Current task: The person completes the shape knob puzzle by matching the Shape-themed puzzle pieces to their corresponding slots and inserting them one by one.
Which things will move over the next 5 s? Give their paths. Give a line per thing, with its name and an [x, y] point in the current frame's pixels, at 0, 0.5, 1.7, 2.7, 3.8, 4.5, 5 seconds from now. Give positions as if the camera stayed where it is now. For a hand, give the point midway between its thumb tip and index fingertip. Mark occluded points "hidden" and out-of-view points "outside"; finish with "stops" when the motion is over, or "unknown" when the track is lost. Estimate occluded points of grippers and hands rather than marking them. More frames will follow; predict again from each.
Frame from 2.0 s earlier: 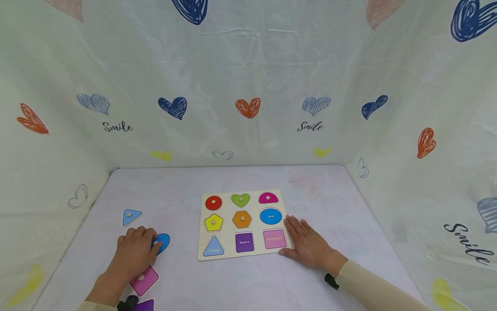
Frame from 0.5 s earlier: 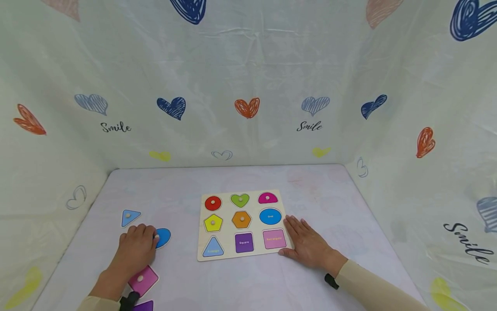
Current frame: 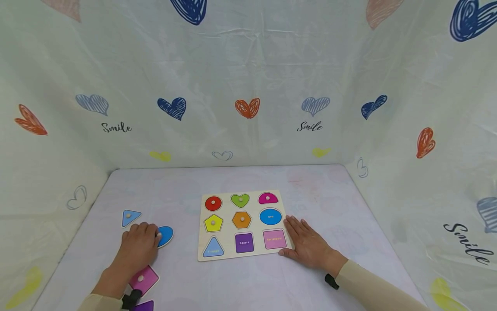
blue oval puzzle piece: [162, 237] [165, 233] [189, 219] [226, 209] [256, 213] [266, 217] [269, 216]
left hand: [152, 239] [157, 236] [181, 221] [220, 208] [253, 211] [263, 213] [267, 214]

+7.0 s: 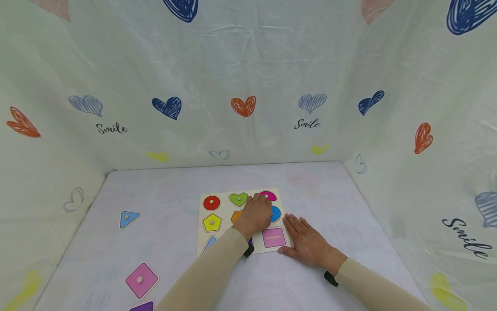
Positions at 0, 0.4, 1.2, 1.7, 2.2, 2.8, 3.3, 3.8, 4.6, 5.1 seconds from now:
left hand: [268, 211] [268, 212] [267, 211] [267, 212] [266, 212] [264, 212] [249, 208] [209, 200] [130, 210] [120, 219]

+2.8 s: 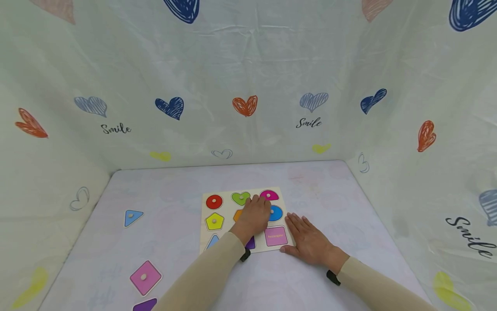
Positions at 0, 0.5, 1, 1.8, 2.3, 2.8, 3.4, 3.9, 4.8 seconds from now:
light blue triangle puzzle piece: [132, 217] [132, 217] [132, 217] [133, 216] [133, 215] [132, 216] [134, 216] [139, 215] [151, 210]
left hand: [266, 211] [251, 207] [212, 199] [135, 209] [125, 217] [121, 219] [121, 220] [127, 218] [140, 212]

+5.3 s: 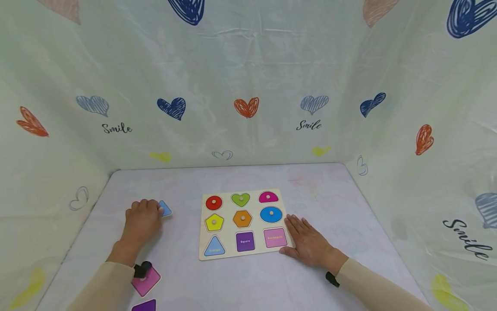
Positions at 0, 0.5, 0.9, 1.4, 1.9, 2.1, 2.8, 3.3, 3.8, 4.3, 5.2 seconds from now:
light blue triangle puzzle piece: [162, 211] [175, 214] [186, 221] [200, 234] [210, 243] [213, 245] stops
left hand: [152, 212] [166, 216] [178, 223] [193, 236] [204, 246] [207, 249] stops

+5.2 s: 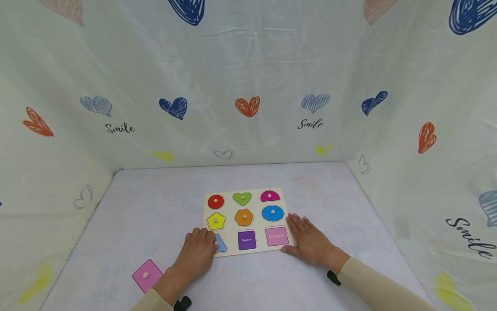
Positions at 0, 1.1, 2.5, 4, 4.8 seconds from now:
purple square puzzle piece: [151, 308] [151, 308] [151, 308] [148, 296] [147, 271]
pink rectangle puzzle piece: [147, 276] [147, 276] [147, 276] [147, 266] [144, 244]
left hand: [212, 249] [212, 249] [157, 263] [142, 296] [140, 275]

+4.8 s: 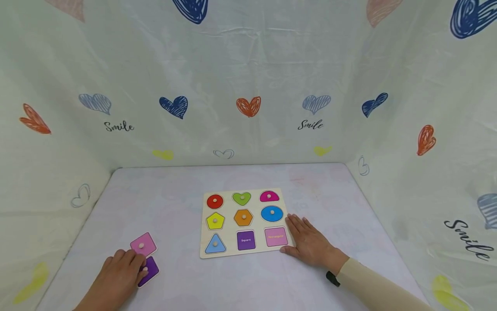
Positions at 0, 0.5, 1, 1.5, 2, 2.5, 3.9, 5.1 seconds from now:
purple square puzzle piece: [146, 271] [147, 269] [150, 268] [157, 260] [175, 248] [208, 240] [246, 239] [246, 239]
left hand: [139, 275] [139, 274] [145, 268] [150, 263] [171, 249] [204, 242] [242, 240] [244, 240]

